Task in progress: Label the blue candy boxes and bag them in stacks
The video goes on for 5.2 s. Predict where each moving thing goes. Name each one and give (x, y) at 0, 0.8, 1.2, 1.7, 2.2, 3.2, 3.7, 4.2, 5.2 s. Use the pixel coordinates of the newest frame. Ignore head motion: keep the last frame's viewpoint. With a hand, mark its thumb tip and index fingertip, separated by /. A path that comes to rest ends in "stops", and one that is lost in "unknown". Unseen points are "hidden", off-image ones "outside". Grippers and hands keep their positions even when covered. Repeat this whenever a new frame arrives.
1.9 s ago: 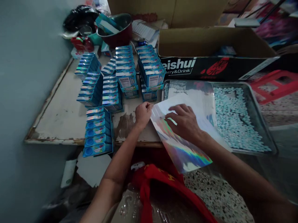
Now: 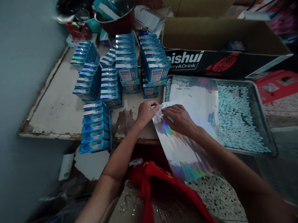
holographic sticker sheets: (187, 141) (185, 140) (182, 138) (181, 141) (181, 141) (178, 130) (178, 132) stops
small holographic label strip: hidden hidden hidden hidden hidden (165, 118) (144, 123) (111, 135) (87, 126)
small holographic label strip: hidden hidden hidden hidden hidden (174, 131) hidden hidden (109, 130)
left hand: (158, 106)/(159, 108) (158, 107)/(159, 107) (156, 105)/(159, 105) (156, 106)/(157, 110) (155, 107)/(156, 111) (145, 101)/(148, 102) (138, 122)/(143, 114) (101, 136)/(102, 139) (81, 126)/(79, 130)
right hand: (165, 116)/(164, 118) (164, 115)/(163, 115) (162, 113)/(161, 116) (163, 117)/(161, 119) (161, 119)/(160, 121) (160, 123)/(163, 123) (140, 137)/(154, 133) (115, 130)/(126, 131) (92, 124)/(98, 125)

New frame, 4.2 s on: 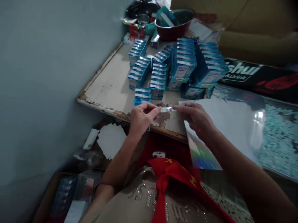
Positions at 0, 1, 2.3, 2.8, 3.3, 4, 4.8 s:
holographic sticker sheets: (214, 133) (214, 133) (214, 133) (214, 133) (214, 133) (208, 131) (211, 135)
small holographic label strip: (166, 109) (136, 101) (140, 100) stops
small holographic label strip: hidden (149, 110) (137, 101) (137, 108) (138, 105) stops
left hand: (161, 106)/(157, 111) (132, 100)/(129, 103) (134, 101)/(130, 106) (133, 106)/(128, 109) (133, 108)/(127, 110) (191, 99)/(188, 99) (193, 99)/(192, 103)
right hand: (172, 106)/(178, 111) (140, 101)/(145, 103) (140, 96)/(149, 92) (142, 106)/(146, 102) (145, 106)/(147, 101) (210, 106)/(205, 102) (201, 109)/(194, 101)

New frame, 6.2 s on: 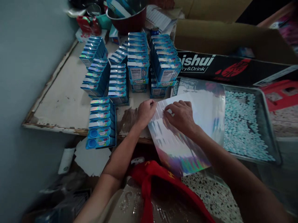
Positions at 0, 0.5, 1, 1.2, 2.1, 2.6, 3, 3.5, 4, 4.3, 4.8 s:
small holographic label strip: hidden hidden (139, 138) (103, 145) (98, 137) (91, 142) stops
small holographic label strip: hidden hidden hidden hidden (110, 147) (94, 147) (80, 151) (83, 152) (91, 150) (93, 148) (101, 147)
left hand: (156, 103)/(157, 106) (148, 105)/(157, 111) (132, 140)/(132, 142) (98, 147)/(96, 150) (94, 139)/(89, 142) (74, 155)/(84, 150) (71, 153)/(75, 162) (75, 153)/(74, 163) (84, 149)/(83, 156) (86, 148)/(85, 153) (92, 146)/(93, 152)

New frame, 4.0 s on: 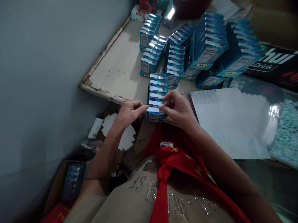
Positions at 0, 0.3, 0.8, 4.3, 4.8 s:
holographic sticker sheets: (227, 123) (227, 123) (227, 123) (164, 113) (57, 186)
left hand: (150, 107)/(143, 114) (148, 107)/(142, 113) (147, 109)/(140, 117) (161, 133)/(150, 111) (70, 203)/(69, 198)

